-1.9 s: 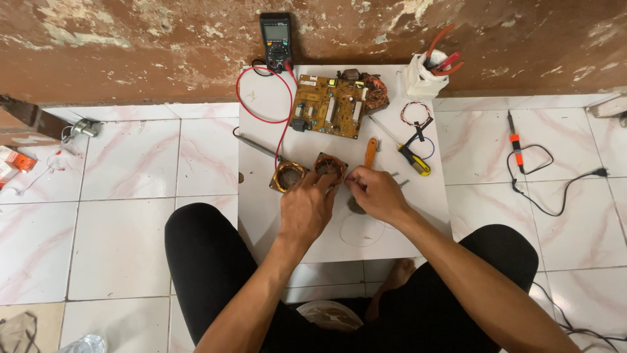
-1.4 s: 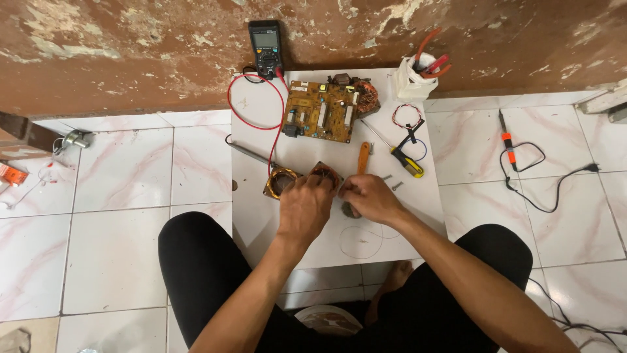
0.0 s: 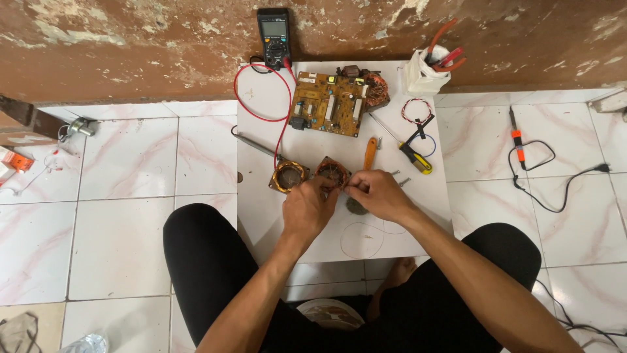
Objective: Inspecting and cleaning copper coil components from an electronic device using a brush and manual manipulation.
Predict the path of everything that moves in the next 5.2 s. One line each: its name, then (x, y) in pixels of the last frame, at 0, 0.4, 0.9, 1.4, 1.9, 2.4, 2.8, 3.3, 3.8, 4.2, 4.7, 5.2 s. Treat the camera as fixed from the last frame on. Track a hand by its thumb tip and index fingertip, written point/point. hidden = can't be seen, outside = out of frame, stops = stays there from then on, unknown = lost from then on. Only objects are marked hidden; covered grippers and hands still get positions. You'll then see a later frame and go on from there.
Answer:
thin copper wire strand: (344, 188) (345, 187) (345, 188) (346, 188) (345, 187) (345, 187) (345, 187) (339, 188) (349, 184) (361, 183) (372, 184) (365, 176)
left hand: (334, 194)/(330, 188) (334, 194)/(331, 187) (335, 193)/(333, 187) (334, 193)/(333, 188) (333, 195)/(334, 188) (332, 194)/(333, 187) (333, 195)/(333, 187) (333, 195)/(333, 188) (334, 196)/(332, 188) (342, 195)/(343, 187) (343, 189)/(343, 187) (343, 186)/(344, 182)
right hand: (350, 191)/(349, 192) (352, 192)/(351, 190) (352, 189)/(350, 188) (355, 190)/(354, 188) (352, 188)/(351, 186) (354, 188)/(352, 185) (354, 188)/(351, 186) (344, 190)/(344, 184) (355, 186)/(354, 184) (368, 197)/(363, 204) (386, 192)/(376, 191) (370, 180)/(370, 173)

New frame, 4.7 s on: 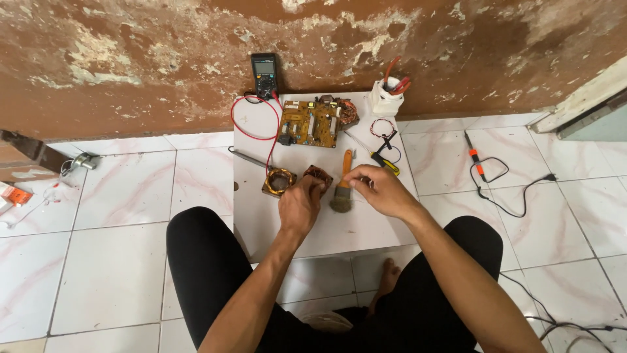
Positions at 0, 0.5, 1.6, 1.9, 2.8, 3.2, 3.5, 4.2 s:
thin copper wire strand: (342, 179) (337, 178) (347, 186) (345, 192) (351, 200) (378, 169) (396, 154) (402, 159)
left hand: (321, 188)/(321, 187) (321, 185)/(321, 183) (315, 183)/(315, 182) (314, 182)/(314, 181) (313, 182)/(314, 182) (311, 183)/(311, 183) (309, 181)/(309, 181) (298, 172)/(301, 172)
right hand: (352, 181)/(345, 182) (342, 182)/(342, 178) (355, 194)/(349, 186) (348, 194)/(349, 190) (356, 201)/(358, 203) (380, 166)/(384, 179) (401, 149)/(406, 165) (403, 160)/(408, 172)

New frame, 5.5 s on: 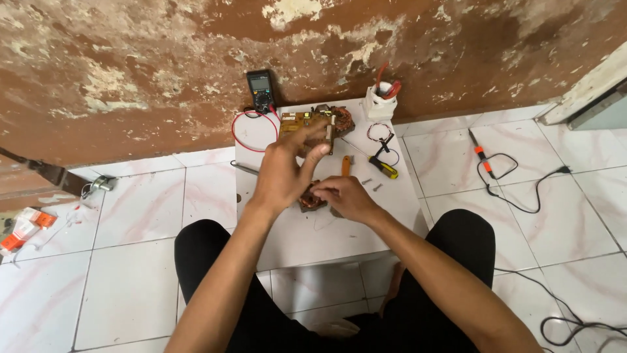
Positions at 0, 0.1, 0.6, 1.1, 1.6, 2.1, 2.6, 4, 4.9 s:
thin copper wire strand: (312, 187) (313, 184) (310, 179) (330, 109) (330, 74) (316, 70) (280, 70) hidden hidden
left hand: (327, 150)/(324, 132) (314, 163)/(307, 140) (307, 213)/(305, 182) (312, 219)/(306, 187) (312, 220)/(307, 187) (317, 219)/(305, 186) (318, 217)/(302, 189) (318, 210)/(303, 179) (317, 201)/(316, 199)
right hand: (317, 194)/(313, 193) (320, 190)/(315, 189) (314, 180)/(311, 178) (337, 112)/(332, 108) (338, 80)/(331, 73) (327, 75)/(314, 71) (289, 71)/(281, 71) (466, 257)/(460, 258) (517, 132)/(502, 133)

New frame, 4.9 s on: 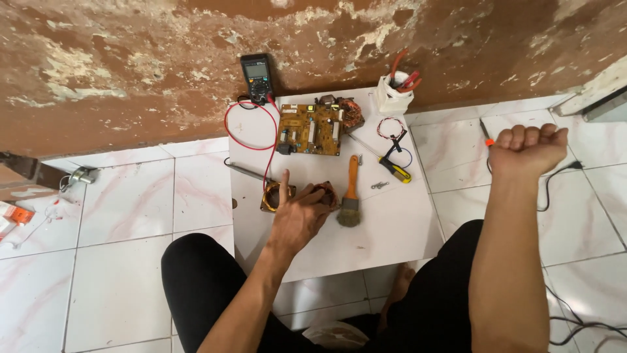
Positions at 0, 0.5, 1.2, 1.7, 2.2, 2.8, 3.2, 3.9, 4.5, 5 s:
dark copper-wound motor stator: (324, 196) (317, 190) (307, 184) stops
thin copper wire strand: hidden hidden (397, 216) (334, 241) (334, 227) (329, 222) (326, 204) (334, 198) stops
left hand: (329, 211)/(328, 208) (321, 202)/(321, 205) (337, 203)/(333, 197) (292, 189)/(304, 210) (315, 201)/(329, 205) (303, 194)/(312, 194) (320, 200)/(322, 201) (309, 199)/(310, 195) (307, 210)/(309, 205) (315, 209)/(315, 198)
right hand: (566, 134)/(550, 136) (612, 167)/(607, 166) (475, 157)/(456, 164) (352, 253)/(364, 271) (343, 234)/(343, 248) (341, 244)/(349, 259) (335, 241)/(325, 235) (339, 203)/(338, 202) stops

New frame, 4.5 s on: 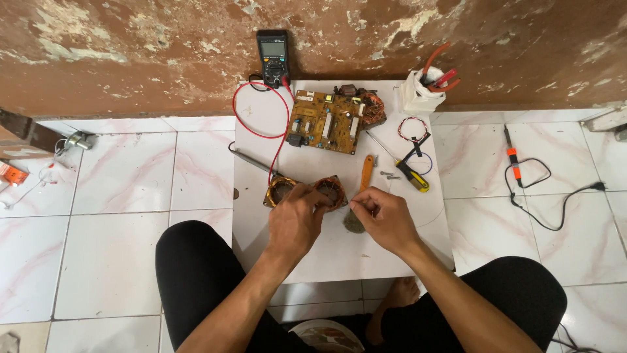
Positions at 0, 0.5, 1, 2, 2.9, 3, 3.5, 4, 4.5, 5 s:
thin copper wire strand: (349, 203) (351, 202) (351, 201) (356, 197) (371, 191) (371, 191) (371, 193) (356, 199) (351, 205) (351, 204)
left hand: (322, 211)/(324, 206) (330, 211)/(331, 199) (331, 210)/(335, 198) (340, 204)/(338, 193) (345, 200)/(348, 197) (345, 200)/(350, 197) (340, 204)/(343, 196) (324, 216)/(325, 185) (324, 214)/(324, 191) (326, 216)/(326, 196)
right hand: (354, 206)/(352, 206) (358, 206)/(356, 205) (357, 204)/(355, 204) (361, 202)/(360, 201) (375, 196)/(374, 196) (377, 196)/(375, 196) (376, 199)/(375, 199) (363, 205)/(360, 204) (356, 209)/(354, 207) (358, 208)/(355, 207)

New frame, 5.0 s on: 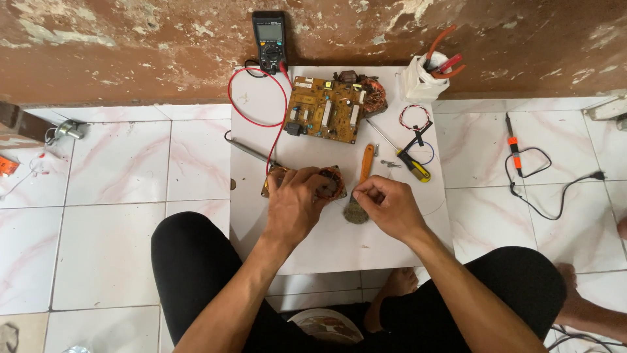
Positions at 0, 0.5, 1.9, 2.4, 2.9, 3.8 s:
left hand: (326, 204)/(326, 184) (328, 204)/(328, 187) (329, 202)/(330, 187) (324, 202)/(324, 181) (326, 203)/(324, 177) (322, 204)/(321, 173)

